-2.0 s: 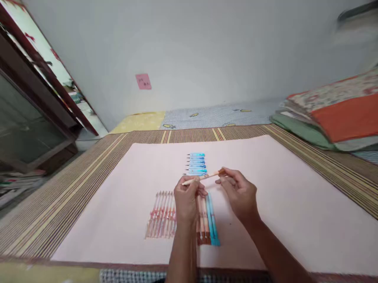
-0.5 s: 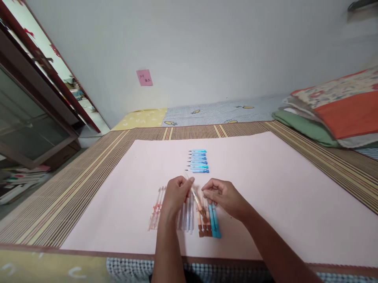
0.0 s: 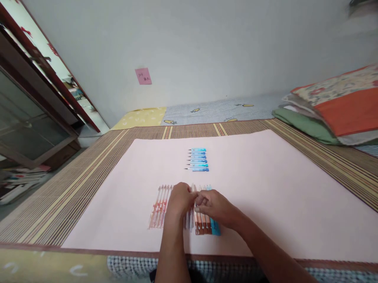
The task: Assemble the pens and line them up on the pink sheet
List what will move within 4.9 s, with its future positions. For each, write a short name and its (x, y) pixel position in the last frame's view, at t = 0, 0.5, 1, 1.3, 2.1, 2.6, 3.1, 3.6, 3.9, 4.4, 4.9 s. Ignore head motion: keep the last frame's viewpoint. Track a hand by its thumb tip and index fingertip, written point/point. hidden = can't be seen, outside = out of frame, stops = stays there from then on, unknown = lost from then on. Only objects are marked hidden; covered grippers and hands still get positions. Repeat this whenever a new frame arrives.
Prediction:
blue pen upper barrel with dark blue end: (201, 170) (201, 170) (201, 170) (201, 170) (200, 170) (199, 174) (206, 175) (227, 181) stops
pale blue pen lower barrel: hidden hidden hidden hidden (195, 169) (195, 172) (201, 173) (215, 171) (213, 170) (214, 169) (204, 171)
white pen refill: (191, 169) (191, 169) (191, 169) (191, 169) (191, 169) (192, 173) (197, 174) (212, 173) (212, 173) (212, 173) hidden
left hand: (195, 196)/(191, 198) (192, 198)/(193, 197) (189, 195)/(192, 194) (190, 192)/(192, 192) (171, 170)/(171, 170) (170, 171)/(171, 170) (171, 171)/(171, 170) (174, 170)/(173, 170) (175, 169)/(175, 170) (180, 168)/(180, 170) (201, 173)/(199, 173)
right hand: (198, 210)/(199, 209) (203, 210)/(200, 209) (203, 213)/(200, 212) (201, 215)/(197, 210) (206, 171)/(203, 173) (202, 174)/(200, 172) (213, 176)/(208, 176) (235, 182)/(229, 182) (226, 171)/(220, 173) (225, 171)/(222, 171) (211, 170)/(208, 167)

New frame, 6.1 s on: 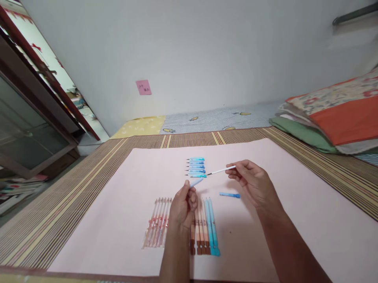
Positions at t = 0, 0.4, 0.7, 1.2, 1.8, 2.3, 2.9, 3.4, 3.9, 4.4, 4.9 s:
pale blue pen lower barrel: (196, 183) (196, 183) (197, 183) (200, 184) (203, 184) (213, 189) (212, 194) (186, 185) (188, 187) (188, 186) (185, 189)
white pen refill: (221, 171) (221, 170) (216, 175) (218, 176) (216, 177) (216, 180) (213, 183) (182, 176) (187, 177) (187, 178) (182, 181)
left hand: (190, 179)/(194, 190) (191, 180)/(194, 190) (192, 180)/(195, 190) (194, 179)/(197, 189) (198, 182)/(200, 190) (215, 197)/(217, 199) (218, 202)/(218, 200) (195, 191)/(192, 190) (198, 186)/(195, 191) (199, 183)/(200, 189) (200, 186)/(194, 191)
right hand: (236, 163)/(233, 167) (234, 162)/(232, 165) (228, 165)/(225, 169) (230, 167)/(227, 168) (222, 171)/(218, 172) (216, 171)/(214, 178) (210, 174)/(209, 183) (210, 185)/(205, 186) (210, 188)/(207, 192) (201, 184)/(200, 182) (202, 189)/(192, 188)

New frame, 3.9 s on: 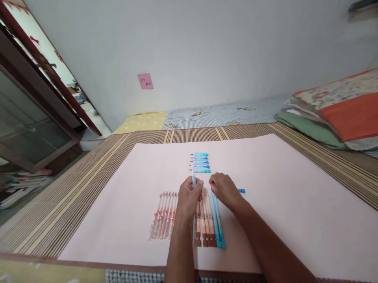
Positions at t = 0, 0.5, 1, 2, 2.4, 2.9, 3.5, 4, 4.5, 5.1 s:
blue pen upper barrel with dark blue end: (240, 190) (240, 190) (240, 190) (234, 187) (237, 181) (238, 179) (215, 179) (220, 184) (220, 173) (228, 171)
pale blue pen lower barrel: (194, 182) (194, 181) (191, 183) (189, 180) (189, 180) (190, 181) (190, 181) (198, 184) (204, 181) (207, 183)
white pen refill: (193, 171) (192, 172) (188, 176) (186, 174) (186, 174) (187, 174) (186, 171) (194, 173) (207, 171) (216, 175)
left hand: (204, 180)/(201, 185) (205, 177)/(206, 183) (207, 180)/(200, 186) (203, 178)/(199, 182) (203, 178)/(198, 181) (204, 178)/(200, 181) (205, 179)/(200, 182) (214, 188)/(206, 193) (207, 179)/(210, 184) (212, 182)/(213, 183)
right hand: (215, 183)/(211, 187) (207, 178)/(206, 177) (208, 183)/(199, 183) (239, 191)/(237, 191) (237, 181)/(236, 183) (236, 177)/(235, 180) (215, 178)/(213, 178) (220, 182)/(217, 184) (225, 174)/(224, 174) (230, 172)/(230, 171)

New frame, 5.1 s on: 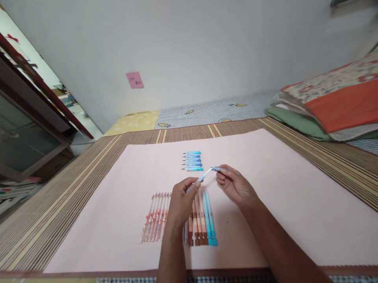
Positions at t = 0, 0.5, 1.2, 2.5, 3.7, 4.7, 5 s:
pale blue pen lower barrel: (197, 182) (197, 183) (204, 185) (205, 183) (202, 180) (204, 179) (204, 176)
left hand: (201, 181)/(204, 182) (201, 182)/(203, 182) (203, 180)/(211, 193) (200, 176)/(209, 193) (206, 181)/(202, 188) (206, 179)/(204, 180) (200, 177)/(198, 181)
right hand: (220, 170)/(221, 169) (221, 171)/(221, 170) (215, 172)/(212, 171) (211, 168)/(217, 176) (212, 168)/(210, 170) (217, 162)/(212, 171) (213, 166)/(208, 168)

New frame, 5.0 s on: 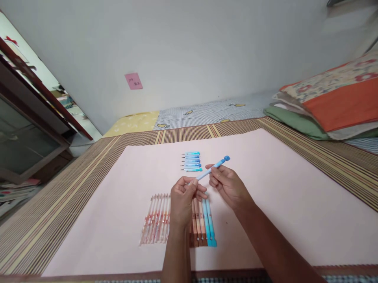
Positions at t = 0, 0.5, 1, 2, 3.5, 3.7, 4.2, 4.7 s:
blue pen upper barrel with dark blue end: (219, 164) (218, 164) (214, 162) (215, 166) (228, 230) (225, 232) (216, 230) (216, 230)
pale blue pen lower barrel: (202, 177) (199, 178) (198, 177) (197, 178) (217, 203) (215, 206) (211, 205) (211, 205)
left hand: (198, 178)/(196, 182) (201, 178)/(200, 182) (199, 177)/(197, 181) (199, 177)/(196, 180) (178, 177)/(177, 177) (179, 178)/(177, 178) (179, 178)/(178, 177) (182, 179)/(180, 178)
right hand: (211, 167)/(207, 169) (210, 166)/(205, 169) (214, 164)/(209, 161) (221, 166)/(219, 157) (221, 213)/(219, 206) (217, 214)/(214, 201) (219, 206)/(215, 203) (227, 216)/(220, 215)

